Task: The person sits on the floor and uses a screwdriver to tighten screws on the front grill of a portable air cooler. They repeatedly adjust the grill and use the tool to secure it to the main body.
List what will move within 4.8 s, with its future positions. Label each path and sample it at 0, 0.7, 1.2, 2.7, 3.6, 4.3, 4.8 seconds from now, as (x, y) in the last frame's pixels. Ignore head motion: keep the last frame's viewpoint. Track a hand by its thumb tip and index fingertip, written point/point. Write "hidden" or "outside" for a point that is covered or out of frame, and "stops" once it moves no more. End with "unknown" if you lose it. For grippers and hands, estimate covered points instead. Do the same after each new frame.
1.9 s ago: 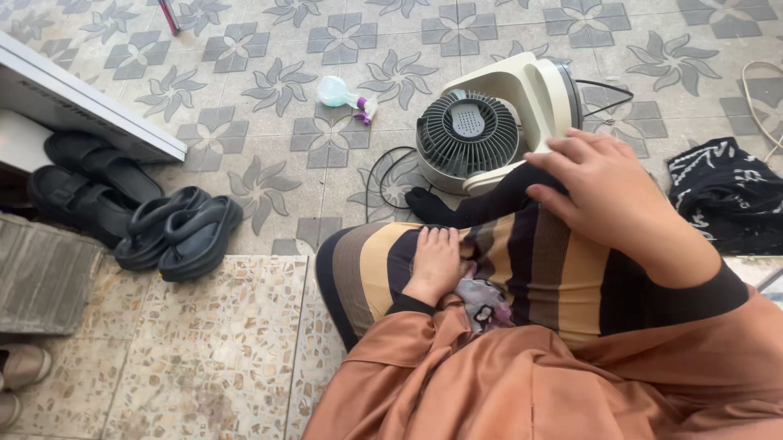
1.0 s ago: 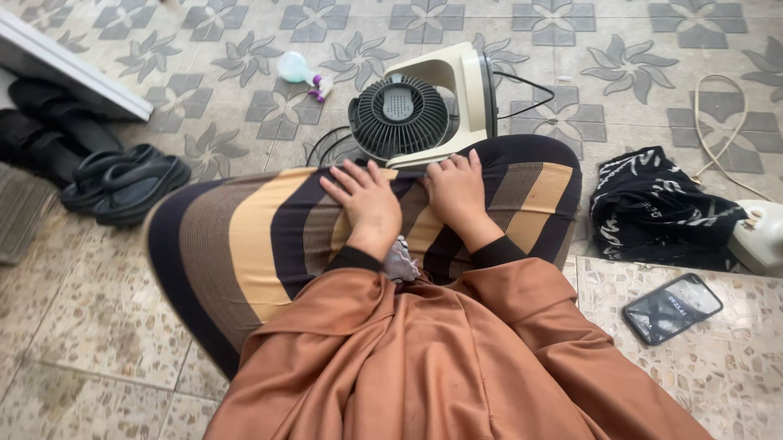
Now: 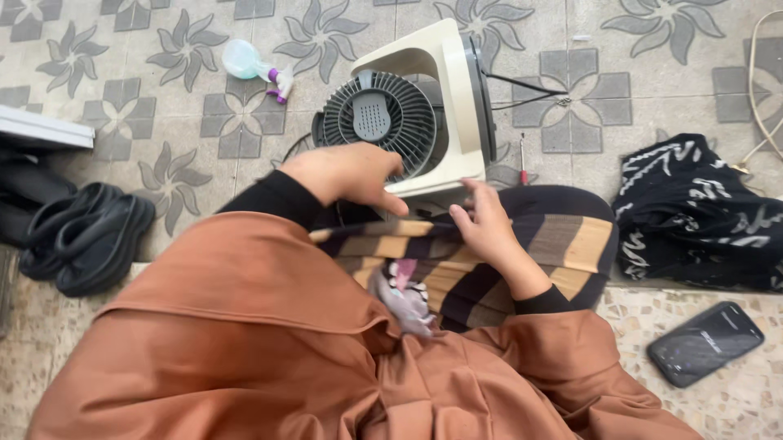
cream portable air cooler with grey grill: (406, 112) (442, 116) (433, 110) (406, 73) (395, 57) (392, 51) (396, 50)
screwdriver with clear handle and red collar: (522, 166) (522, 166) (522, 166) (522, 166) hidden (554, 153) (586, 153)
left hand: (400, 214)/(393, 172) (329, 115)/(347, 126) (365, 82)/(371, 76) (347, 112)/(338, 106) (396, 165)/(398, 104) (397, 166)/(387, 104) (396, 174)/(388, 110)
right hand: (454, 209)/(464, 181) (509, 151)/(524, 148) (519, 138)/(530, 132) (478, 70)/(492, 53) (492, 135)/(499, 135) (553, 126)/(550, 122) (576, 136)/(578, 141)

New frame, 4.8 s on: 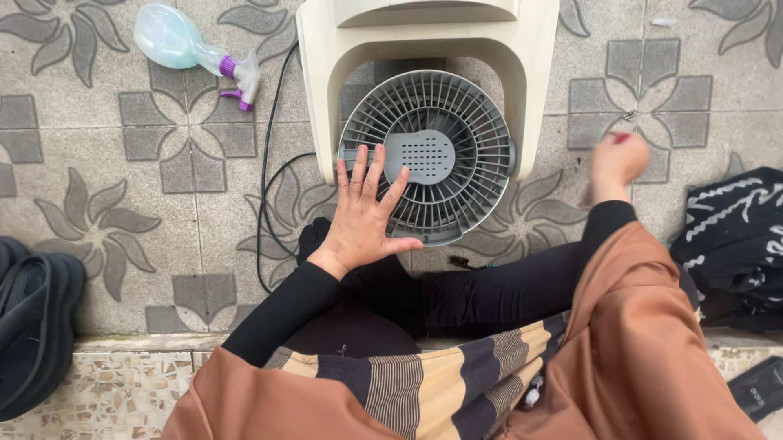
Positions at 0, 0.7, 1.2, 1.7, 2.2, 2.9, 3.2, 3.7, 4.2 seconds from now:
cream portable air cooler with grey grill: (428, 112) (432, 97) (408, 120) stops
screwdriver with clear handle and red collar: (618, 142) (640, 127) (578, 162) (498, 194) (562, 173) (555, 196) (550, 196) (549, 196) (543, 197)
small metal screw: hidden hidden hidden (426, 189) (427, 198) (438, 205) stops
left hand: (423, 247)/(405, 169) (425, 245)/(409, 168) (428, 214)/(430, 183) (421, 195)/(426, 182) (426, 211)/(426, 187) (430, 216)/(429, 184) (431, 214)/(430, 183) stops
right hand: (612, 129)/(615, 133) (635, 126)/(641, 126) (556, 131)/(556, 133) (488, 184)/(495, 157) (576, 161)/(556, 134) (506, 192)/(494, 193) (501, 193)/(489, 196) (501, 191)/(490, 195) (490, 195)/(481, 197)

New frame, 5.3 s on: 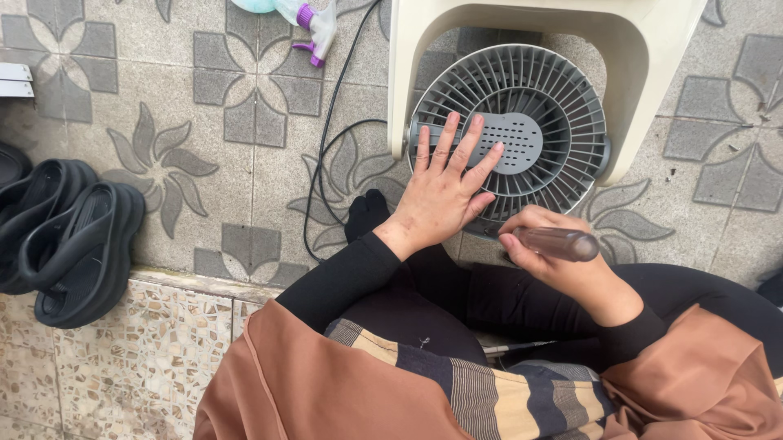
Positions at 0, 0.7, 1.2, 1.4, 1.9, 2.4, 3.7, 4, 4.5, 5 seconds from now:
cream portable air cooler with grey grill: (520, 98) (519, 97) (519, 97) (519, 97) (519, 97) (519, 97) (541, 139) (533, 137) (543, 142) (545, 147)
screwdriver with clear handle and red collar: (548, 241) (504, 227) (532, 276) (525, 298) (482, 251) (526, 244) (655, 335) (626, 315) (574, 302) (574, 305)
left hand: (494, 199)/(502, 145) (522, 263)/(514, 216) (479, 296)/(493, 205) (395, 358)/(417, 299) outside outside (483, 236)/(487, 215) (497, 215)/(502, 176) (509, 230)/(503, 215) (513, 230)/(498, 224)
right hand: (499, 241)/(506, 235) (483, 246)/(499, 214) (516, 284)/(555, 274) (518, 266)/(561, 271) (468, 239)/(492, 223) (542, 248)/(538, 223) outside/(727, 310) (707, 299)/(690, 297) (591, 293)/(613, 293) (589, 302)/(616, 298)

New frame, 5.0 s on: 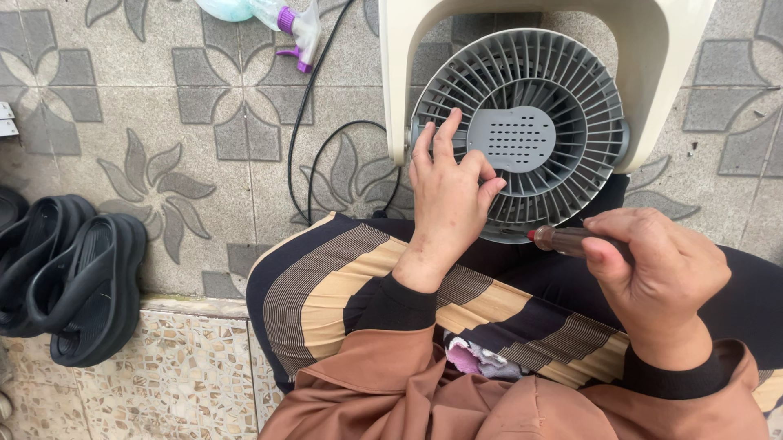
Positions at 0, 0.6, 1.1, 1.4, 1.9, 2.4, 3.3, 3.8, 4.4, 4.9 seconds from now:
screwdriver with clear handle and red collar: (563, 241) (562, 244) (540, 259) (516, 239) (538, 255) (534, 248) (535, 245) (537, 247) (542, 245) (538, 252)
left hand: (500, 184)/(485, 180) (501, 185)/(484, 180) (492, 190)/(499, 161) (539, 255)/(533, 220) (538, 277)/(540, 241) (535, 293)/(546, 239) (535, 271)/(553, 209) (525, 256)/(549, 231) (527, 274)/(544, 209) (522, 276)/(539, 213)
right hand: (576, 234)/(604, 230) (572, 241)/(601, 234) (506, 269)/(563, 256) (510, 238)/(529, 220) (525, 269)/(554, 236) (541, 269)/(559, 232) (546, 274)/(532, 247) (553, 276)/(527, 233) (540, 274)/(536, 235) (535, 278)/(522, 246)

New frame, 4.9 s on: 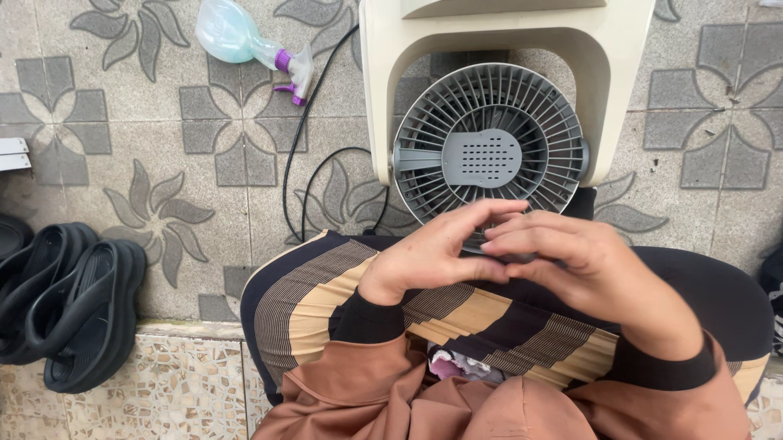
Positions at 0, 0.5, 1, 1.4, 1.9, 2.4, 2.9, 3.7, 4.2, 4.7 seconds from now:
screwdriver with clear handle and red collar: (508, 253) (505, 248) (493, 254) (494, 261) (493, 274) (492, 288) (480, 280) (468, 267) (479, 265) (461, 237)
left hand: (496, 276)/(508, 217) (499, 254)/(514, 233) (492, 272)/(510, 250) (502, 289)/(497, 242) (506, 287)/(510, 250) (510, 277)/(485, 273) (506, 309)/(479, 271) (489, 270)/(470, 257) (482, 256)/(474, 247) (486, 251)/(461, 232)
right hand: (507, 277)/(492, 247) (523, 261)/(491, 230) (524, 302)/(490, 278) (483, 298)/(498, 256) (500, 336)/(457, 315) (480, 291)/(521, 304) (465, 273)/(503, 259) (453, 291)/(485, 276) (477, 299)/(491, 280) (710, 347)/(731, 326)

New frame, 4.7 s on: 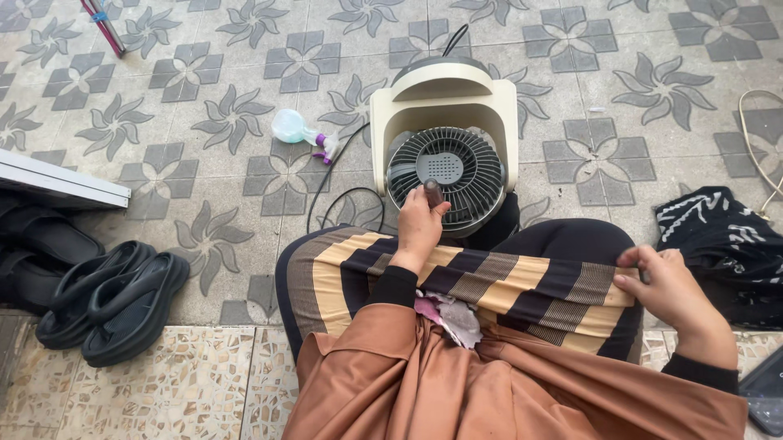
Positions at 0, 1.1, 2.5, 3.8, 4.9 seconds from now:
screwdriver with clear handle and red collar: (433, 194) (460, 201) (451, 203) (442, 219) (519, 169)
left hand: (448, 202)/(433, 192) (470, 214)/(453, 202) (455, 215)/(451, 203) (447, 228)/(441, 221) (453, 255)/(445, 248)
right hand: (614, 278)/(621, 262) (483, 214)/(471, 185) (448, 215)/(446, 193) (441, 229)/(433, 207) (533, 154)/(550, 142)

